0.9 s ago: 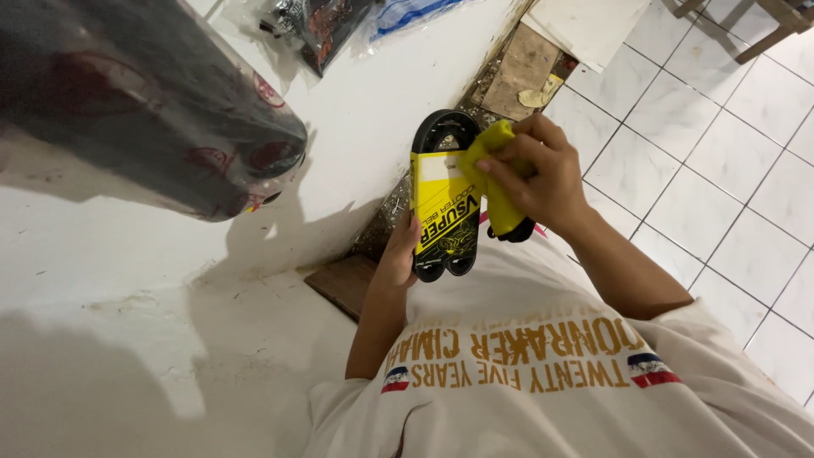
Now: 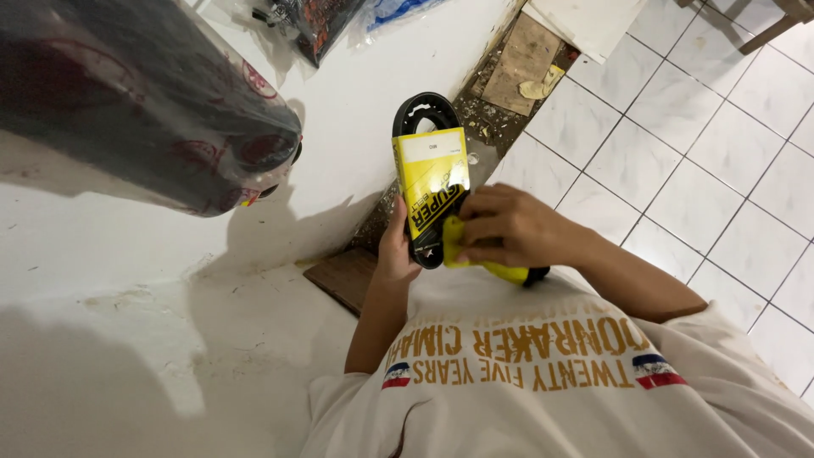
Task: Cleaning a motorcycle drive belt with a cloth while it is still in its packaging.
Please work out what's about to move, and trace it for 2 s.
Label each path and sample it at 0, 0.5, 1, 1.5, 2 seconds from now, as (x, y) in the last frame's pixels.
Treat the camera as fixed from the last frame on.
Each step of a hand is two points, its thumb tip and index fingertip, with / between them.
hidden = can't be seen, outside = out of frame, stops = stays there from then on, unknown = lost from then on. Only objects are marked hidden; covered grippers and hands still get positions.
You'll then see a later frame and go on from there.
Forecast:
yellow cleaning cloth: (483, 253) (474, 261) (470, 253) (464, 251) (463, 253)
left hand: (395, 197)/(441, 185) (404, 196)/(443, 182) (403, 198)/(447, 195) (408, 203)/(438, 182) (410, 208)/(444, 185)
right hand: (465, 261)/(468, 242) (455, 272)/(459, 258) (454, 260)/(454, 245) (450, 257)/(454, 243) (447, 264)/(450, 246)

